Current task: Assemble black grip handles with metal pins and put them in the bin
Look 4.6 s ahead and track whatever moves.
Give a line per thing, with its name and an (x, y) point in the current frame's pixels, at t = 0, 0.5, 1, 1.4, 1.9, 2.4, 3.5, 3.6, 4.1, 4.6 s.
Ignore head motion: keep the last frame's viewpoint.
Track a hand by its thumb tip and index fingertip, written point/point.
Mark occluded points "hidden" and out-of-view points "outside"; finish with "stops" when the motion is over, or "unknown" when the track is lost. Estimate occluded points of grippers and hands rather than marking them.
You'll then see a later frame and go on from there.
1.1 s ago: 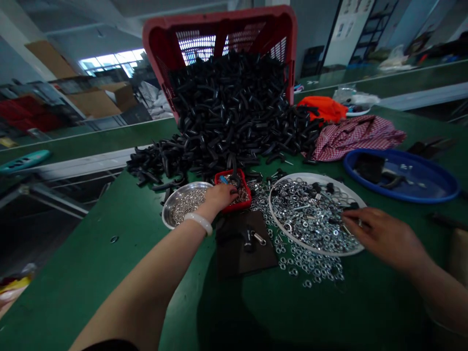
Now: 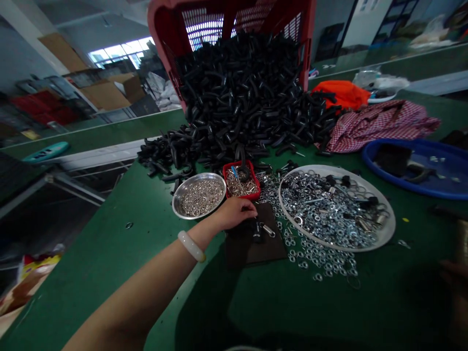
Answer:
wooden-handled hammer: hidden hidden (331, 231) (293, 233) (284, 230) (310, 226) outside stops
black grip handle with spring: (250, 229) (252, 232) (249, 231) (251, 231) (252, 232) (252, 230) (249, 226) (251, 225) (251, 246) (247, 250)
left hand: (256, 213)/(257, 215) (258, 217)/(264, 207) (259, 253)/(252, 214) (261, 246)/(252, 220) (262, 245)/(250, 224) (262, 246)/(249, 221) (252, 230)/(251, 222) (246, 226)/(251, 226) (169, 194)/(173, 190) unknown

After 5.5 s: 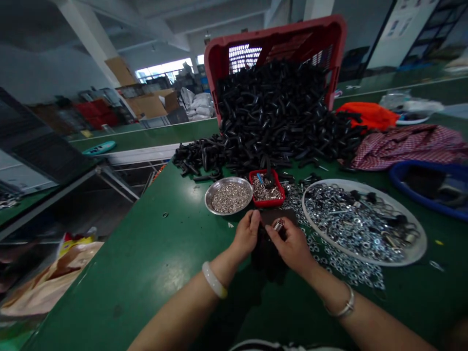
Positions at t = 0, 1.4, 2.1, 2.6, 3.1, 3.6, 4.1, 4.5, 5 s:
black grip handle with spring: (276, 249) (280, 248) (284, 260) (281, 233) (280, 237) (279, 237) (278, 236) (278, 237) (272, 237)
black grip handle: (259, 244) (270, 245) (277, 257) (277, 222) (282, 218) (281, 219) (278, 219) (276, 218) (270, 221)
left hand: (259, 209)/(261, 222) (273, 212)/(272, 228) (276, 225)/(272, 240) (293, 248)/(271, 206) (289, 260)/(286, 213) (289, 259)/(282, 214) (286, 260)/(282, 215) (287, 260)/(282, 215) (270, 189)/(269, 188)
right hand: (268, 226)/(272, 232) (273, 230)/(273, 237) (276, 244)/(274, 243) (276, 215)/(268, 214) (301, 199)/(298, 197) (299, 200)/(294, 200) (284, 194)/(281, 194) (272, 194)/(270, 193) (269, 188)/(269, 187)

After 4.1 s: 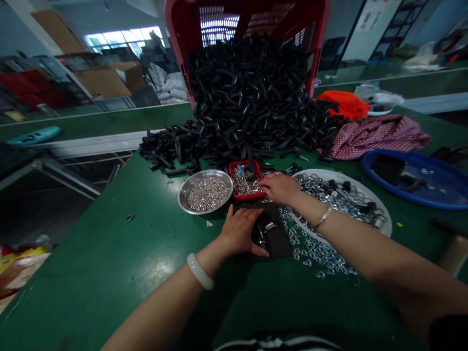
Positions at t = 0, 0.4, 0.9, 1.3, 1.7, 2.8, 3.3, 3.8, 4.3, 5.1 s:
wooden-handled hammer: (455, 253) (455, 253) (455, 253) (455, 253) (455, 253) (455, 253) (455, 253) (440, 264) (283, 246) (403, 270)
black grip handle: (259, 214) (257, 213) (250, 217) (250, 217) (250, 217) (263, 215) (259, 215) (258, 215) (254, 216) (245, 215)
small metal pin: hidden (248, 179) (249, 181) (249, 185) (258, 219) hidden hidden hidden hidden hidden
left hand: (268, 258)/(263, 210) (269, 258)/(263, 210) (250, 183)/(249, 182) (248, 186)/(245, 189) (257, 218)/(253, 219) (264, 231)/(258, 222) (267, 253)/(260, 210) (267, 252)/(257, 212) (266, 252)/(255, 212) (265, 250)/(256, 220)
right hand: (265, 188)/(262, 187) (253, 188)/(251, 186) (249, 181)/(250, 180) (254, 177)/(254, 177) (281, 216)/(279, 219) (285, 229)/(275, 222) (361, 231)/(370, 213) (417, 275)/(400, 251) (324, 271)/(306, 241) unknown

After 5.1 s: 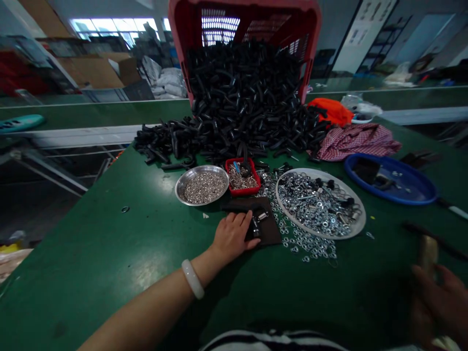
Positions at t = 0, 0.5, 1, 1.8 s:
wooden-handled hammer: (362, 244) (423, 258) (423, 258) hidden
black grip handle with spring: (252, 228) (260, 223) (253, 221) (244, 226)
black grip handle: (241, 207) (257, 210) (243, 201) (230, 200)
small blue-handled tool: (237, 168) (237, 168) (237, 168) (239, 155)
left hand: (259, 238)/(251, 212) (256, 215)/(250, 219) (244, 207)/(238, 201) (245, 209)/(241, 197)

